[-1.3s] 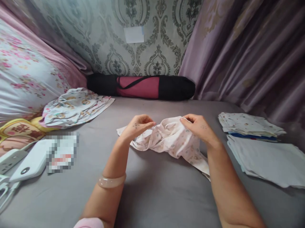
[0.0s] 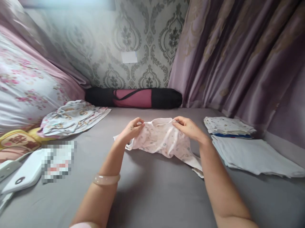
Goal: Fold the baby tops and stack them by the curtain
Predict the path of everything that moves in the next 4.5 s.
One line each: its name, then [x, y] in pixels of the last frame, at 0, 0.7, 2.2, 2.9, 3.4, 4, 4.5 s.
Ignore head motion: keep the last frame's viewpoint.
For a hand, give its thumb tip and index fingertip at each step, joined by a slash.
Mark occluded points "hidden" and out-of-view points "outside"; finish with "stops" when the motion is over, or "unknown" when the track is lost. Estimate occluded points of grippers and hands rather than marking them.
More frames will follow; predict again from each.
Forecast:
pale pink patterned long-sleeved baby top: [160, 139] [145, 128] [163, 132] [149, 166] [149, 156] [151, 146] [152, 145]
left hand: [147, 125]/[145, 125] [120, 87]/[123, 92] [116, 97]/[120, 92] [139, 130]/[138, 133] [138, 126]/[137, 128] [138, 121]/[138, 120] [151, 127]/[148, 122]
right hand: [173, 123]/[171, 124] [179, 89]/[176, 89] [202, 104]/[195, 97] [165, 134]/[165, 135] [163, 127]/[163, 128] [164, 120]/[164, 121] [156, 127]/[158, 122]

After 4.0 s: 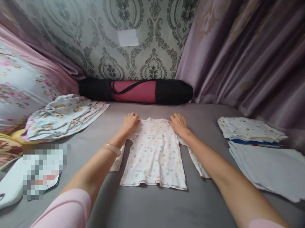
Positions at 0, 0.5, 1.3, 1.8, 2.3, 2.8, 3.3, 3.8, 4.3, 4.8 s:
left hand: [139, 120]/[139, 119] [154, 128]/[152, 121] [173, 129]/[177, 128] [180, 133]/[179, 126] [180, 134]/[179, 127] [181, 135]/[179, 127] [181, 135]/[179, 127] [181, 135]/[179, 127] [182, 134]/[180, 126] [126, 134]/[123, 129]
right hand: [170, 120]/[170, 121] [160, 129]/[163, 121] [196, 158]/[200, 155] [222, 147]/[214, 145] unknown

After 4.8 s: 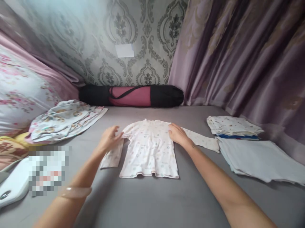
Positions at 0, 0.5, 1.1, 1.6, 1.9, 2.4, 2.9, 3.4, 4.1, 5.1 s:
left hand: [124, 133]/[121, 129] [114, 153]/[106, 156] [83, 142]/[88, 137] [94, 133]/[91, 137] [91, 132]/[87, 133] [104, 127]/[104, 124] [144, 131]/[143, 125] [176, 181]/[173, 171] [177, 172]/[174, 176] [152, 160]/[157, 156]
right hand: [170, 130]/[168, 128] [134, 127]/[136, 123] [131, 129]/[136, 123] [127, 128]/[132, 123] [126, 129]/[129, 124] [134, 125]/[136, 120] [157, 128]/[161, 122] [179, 137]/[175, 137] [177, 139]/[175, 141] [158, 149]/[158, 140]

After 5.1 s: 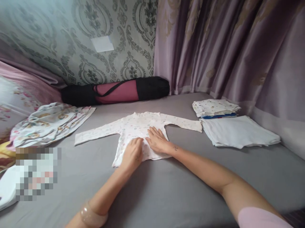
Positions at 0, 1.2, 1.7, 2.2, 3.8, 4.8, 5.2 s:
left hand: [142, 146]/[146, 143] [119, 159]/[114, 164] [118, 155]/[115, 152] [117, 158]/[118, 157] [145, 146]/[145, 149] [168, 135]/[160, 127] [168, 170]/[161, 152]
right hand: [148, 137]/[148, 129] [172, 154]/[171, 151] [170, 153]/[168, 152] [173, 154]/[169, 156] [167, 140]/[163, 142] [161, 123]/[157, 120] [155, 140]/[153, 131]

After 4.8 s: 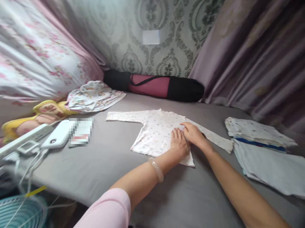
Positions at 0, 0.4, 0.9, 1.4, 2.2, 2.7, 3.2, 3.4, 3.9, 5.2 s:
left hand: [190, 142]/[182, 131] [186, 178]/[180, 156] [137, 124]/[138, 125] [137, 119]/[139, 121] [140, 146]/[146, 144] [134, 146]/[137, 145] [126, 144]/[131, 142] [125, 143]/[131, 140] [146, 151]/[149, 140] [163, 119]/[161, 114]
right hand: [186, 128]/[181, 124] [175, 142]/[173, 133] [146, 148]/[143, 151] [135, 146]/[134, 148] [143, 130]/[143, 122] [142, 131]/[143, 123] [128, 148]/[132, 137] [124, 158]/[126, 144] [169, 146]/[170, 136] [170, 117]/[173, 113]

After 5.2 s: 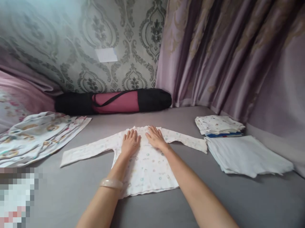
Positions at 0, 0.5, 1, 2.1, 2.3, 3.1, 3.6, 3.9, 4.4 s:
left hand: [140, 137]/[137, 132] [140, 137]/[136, 132] [148, 135]/[149, 132] [168, 138]/[163, 130] [169, 138]/[163, 130] unknown
right hand: [147, 134]/[149, 128] [194, 137]/[189, 133] [200, 141]/[195, 140] [201, 126]/[200, 121] [200, 125]/[199, 120] [159, 121]/[162, 117] [152, 120]/[153, 116] [140, 125]/[143, 120] [165, 125]/[162, 124]

